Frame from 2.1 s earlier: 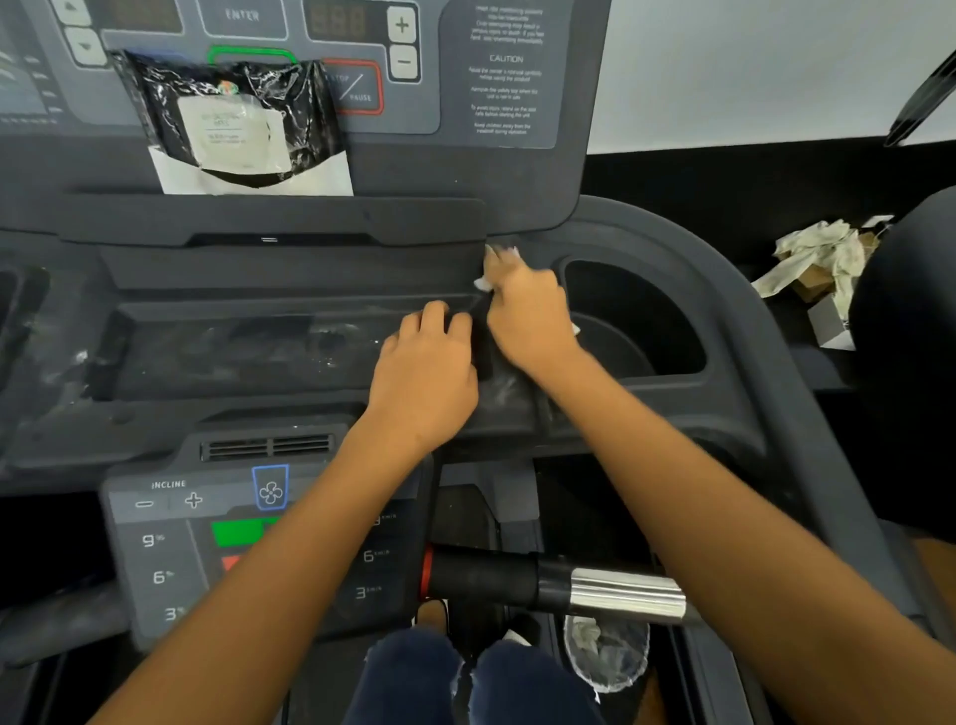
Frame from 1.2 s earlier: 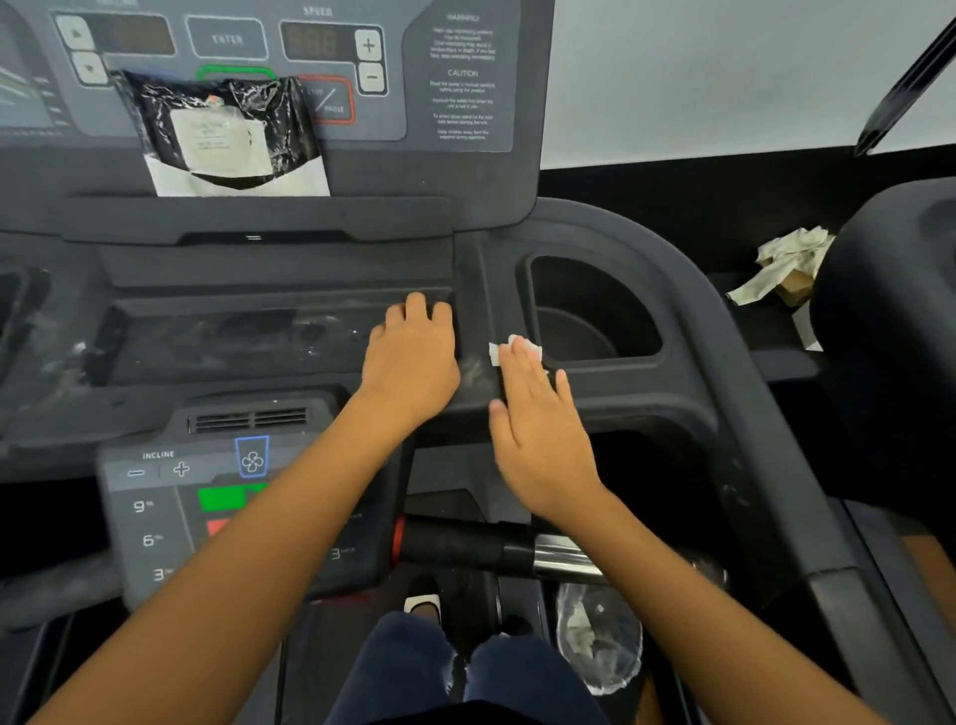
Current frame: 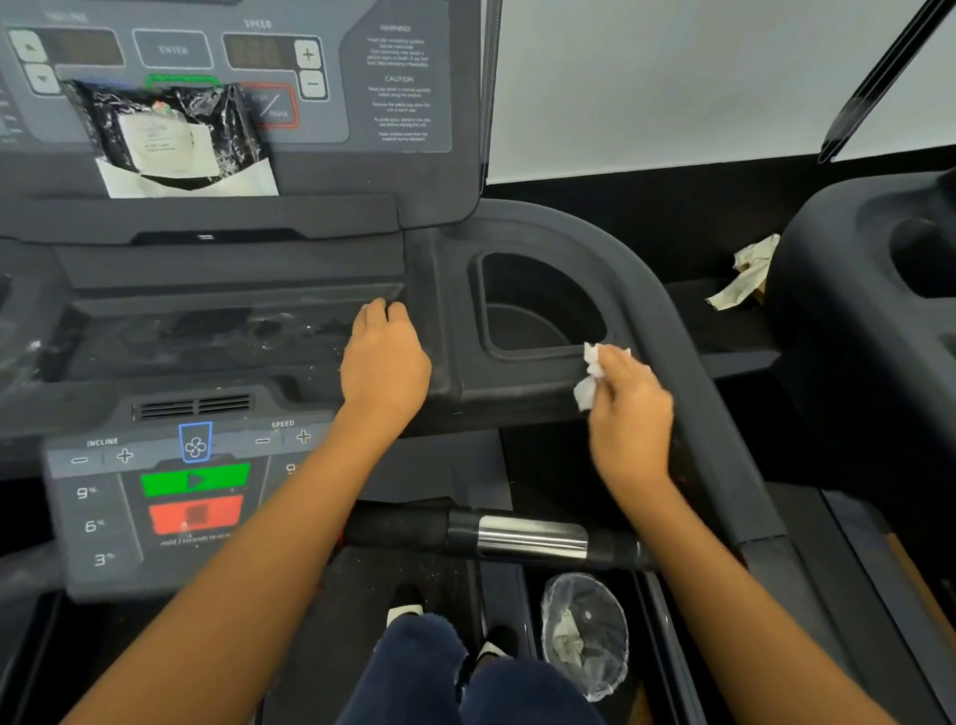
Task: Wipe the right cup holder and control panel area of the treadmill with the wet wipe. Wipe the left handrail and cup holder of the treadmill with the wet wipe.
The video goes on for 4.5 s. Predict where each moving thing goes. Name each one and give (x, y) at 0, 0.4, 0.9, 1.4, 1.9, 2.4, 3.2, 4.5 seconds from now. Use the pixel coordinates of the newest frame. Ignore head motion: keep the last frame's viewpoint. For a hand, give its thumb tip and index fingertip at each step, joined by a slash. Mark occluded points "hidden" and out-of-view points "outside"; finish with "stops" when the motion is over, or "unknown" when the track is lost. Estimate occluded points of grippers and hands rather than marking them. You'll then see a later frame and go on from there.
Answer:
white wet wipe: (592, 375) (555, 373) (616, 383) (638, 409) (620, 400) (519, 429) (634, 439) (651, 505)
left hand: (394, 348)/(388, 308) (395, 346)/(389, 307) (525, 353)/(526, 308) (632, 386)/(635, 391) (622, 374)/(615, 350) (565, 353)/(579, 348) (575, 388)/(562, 382) (697, 460)/(634, 440)
right hand: (601, 380)/(596, 356) (562, 393)/(559, 351) (631, 412)/(617, 392) (642, 403)/(664, 373) (636, 372)/(596, 371) (582, 409)/(588, 372) (642, 377)/(663, 406) (716, 362)/(712, 341)

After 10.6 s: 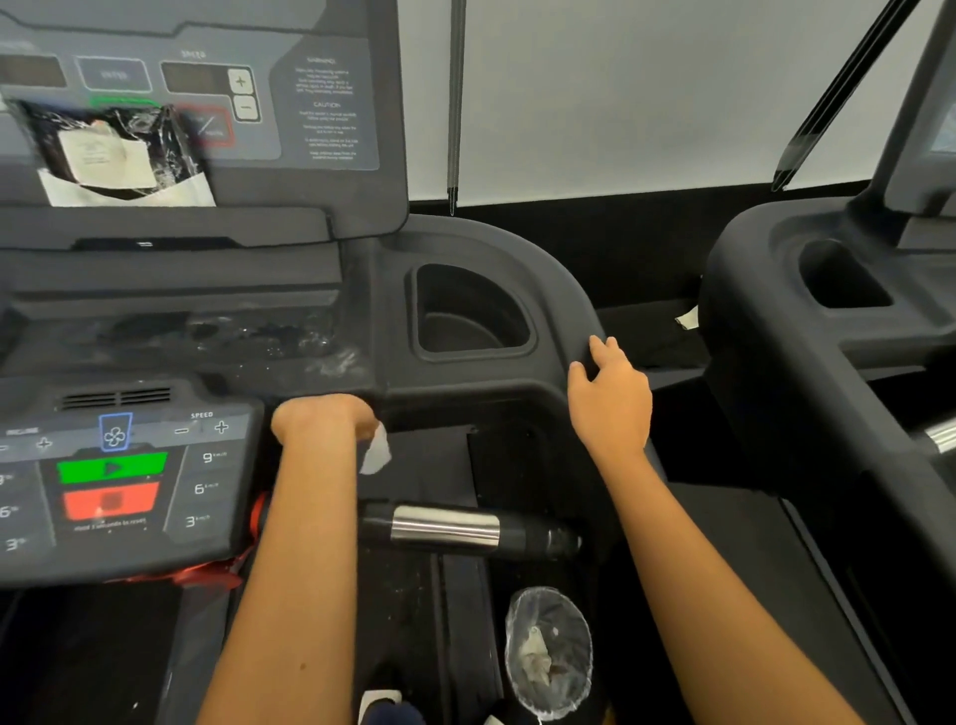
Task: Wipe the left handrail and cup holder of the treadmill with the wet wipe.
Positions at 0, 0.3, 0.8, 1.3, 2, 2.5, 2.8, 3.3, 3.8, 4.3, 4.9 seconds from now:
white wet wipe: (375, 448) (390, 441) (416, 427) (445, 413) (372, 451) (375, 513) (417, 590) (547, 502) (499, 571) (490, 566) (571, 571)
right hand: (578, 361)/(600, 333) (563, 366)/(597, 329) (560, 367)/(597, 329) (522, 373)/(537, 342) (433, 427)/(426, 425) (400, 475)/(388, 466) (460, 570)/(438, 574) (569, 511)/(626, 474) (497, 477)/(507, 512) (500, 481)/(504, 522) (501, 513)/(501, 519)

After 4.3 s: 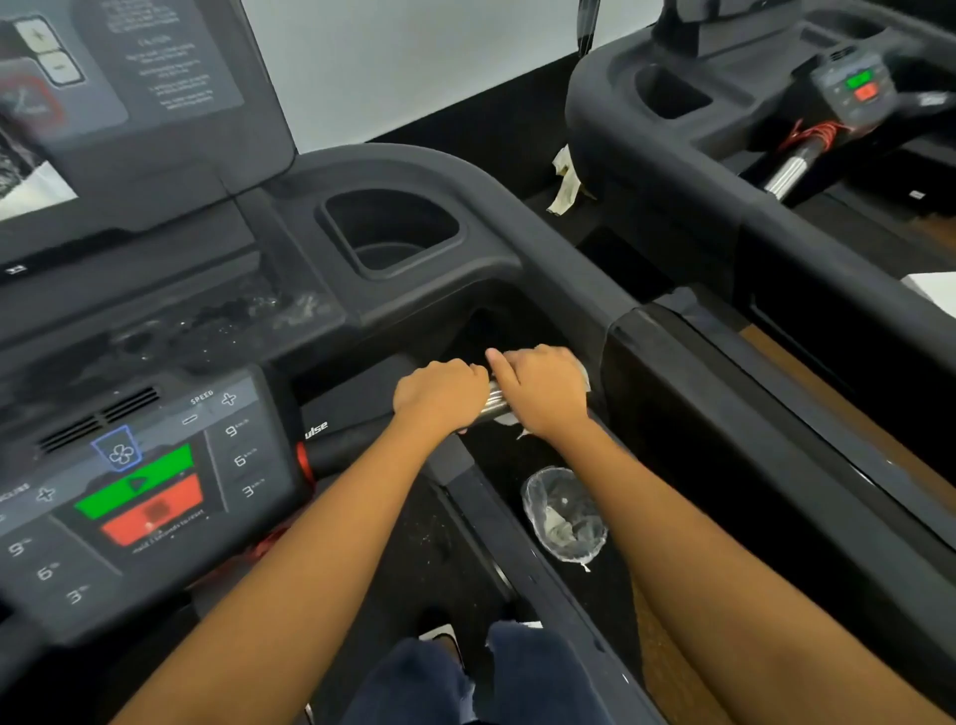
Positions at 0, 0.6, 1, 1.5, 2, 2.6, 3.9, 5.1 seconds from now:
white wet wipe: (515, 420) (578, 388) (531, 422) (530, 419) (528, 418) (515, 394) (417, 426) (511, 409)
left hand: (466, 369)/(466, 397) (467, 370)/(466, 394) (466, 368)/(462, 396) (458, 371)/(461, 400) (460, 367)/(457, 400) (398, 350)/(403, 377) (264, 372)/(263, 360) (261, 371)/(264, 356)
right hand: (493, 350)/(509, 384) (507, 372)/(506, 383) (482, 359)/(509, 377) (489, 366)/(506, 384) (481, 362)/(511, 385) (430, 413)/(421, 412) (317, 434)/(341, 446) (521, 363)/(515, 379)

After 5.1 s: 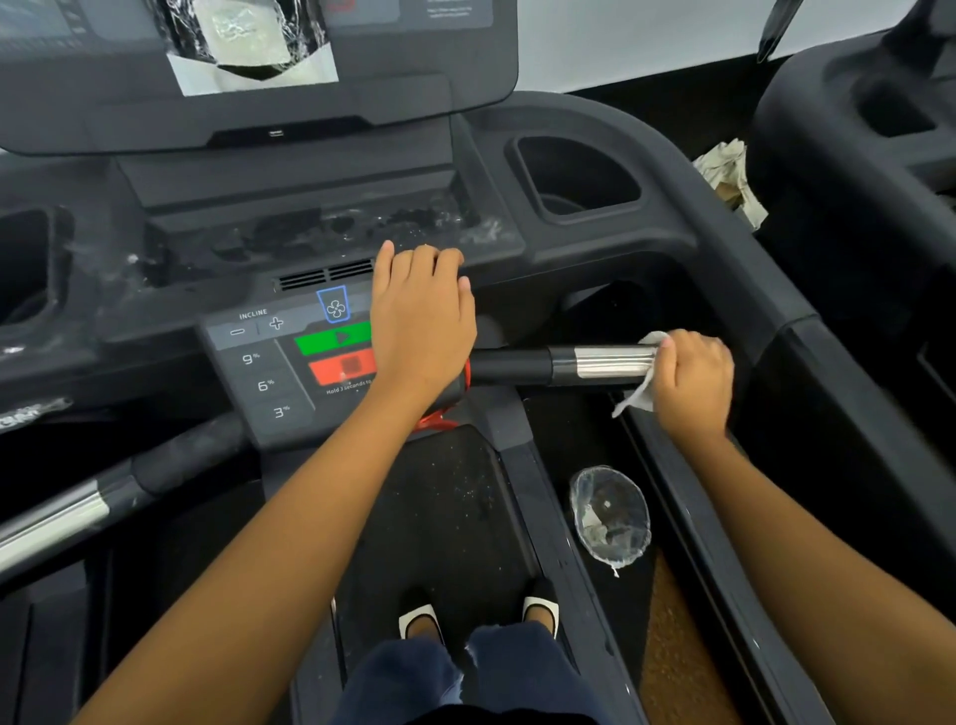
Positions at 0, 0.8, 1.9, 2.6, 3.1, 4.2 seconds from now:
white wet wipe: (645, 381) (637, 352) (670, 339) (584, 399) (545, 370) (482, 403)
left hand: (456, 273)/(455, 263) (459, 277)/(452, 264) (460, 285)/(451, 265) (461, 280)/(452, 265) (449, 256)/(452, 260) (448, 264)/(449, 267)
right hand: (676, 339)/(655, 355) (700, 322)/(664, 334) (701, 329)/(687, 339) (673, 365)/(643, 371) (468, 358)/(460, 330) (535, 377)/(492, 384)

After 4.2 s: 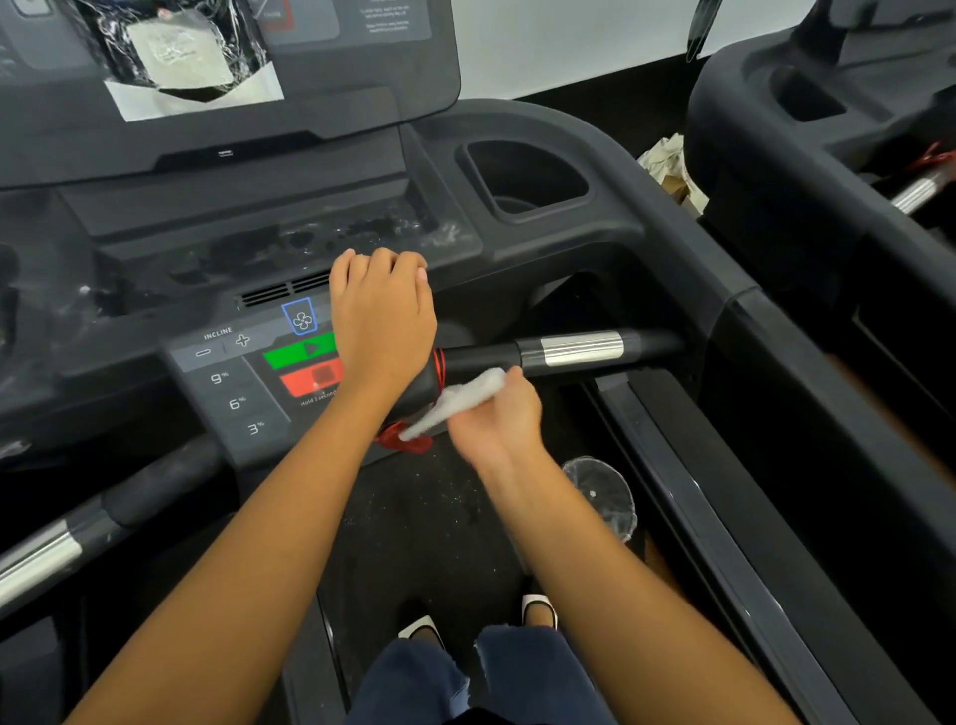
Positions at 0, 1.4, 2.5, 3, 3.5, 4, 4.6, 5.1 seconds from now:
white wet wipe: (457, 399) (460, 191) (449, 188) (435, 196) (429, 200) (367, 231) (379, 231) (399, 225)
left hand: (410, 267)/(412, 270) (371, 236)/(359, 261) (390, 224)/(384, 245) (386, 220)/(382, 249) (305, 223)/(306, 236) (254, 245)/(261, 262) (254, 239)/(268, 255) (261, 238)/(270, 261)
right hand: (505, 368)/(465, 380) (398, 210)/(414, 172) (408, 234)/(414, 195) (406, 243)/(392, 208) (397, 220)/(394, 222) (368, 196)/(391, 241) (359, 193)/(373, 238) (364, 174)/(385, 206)

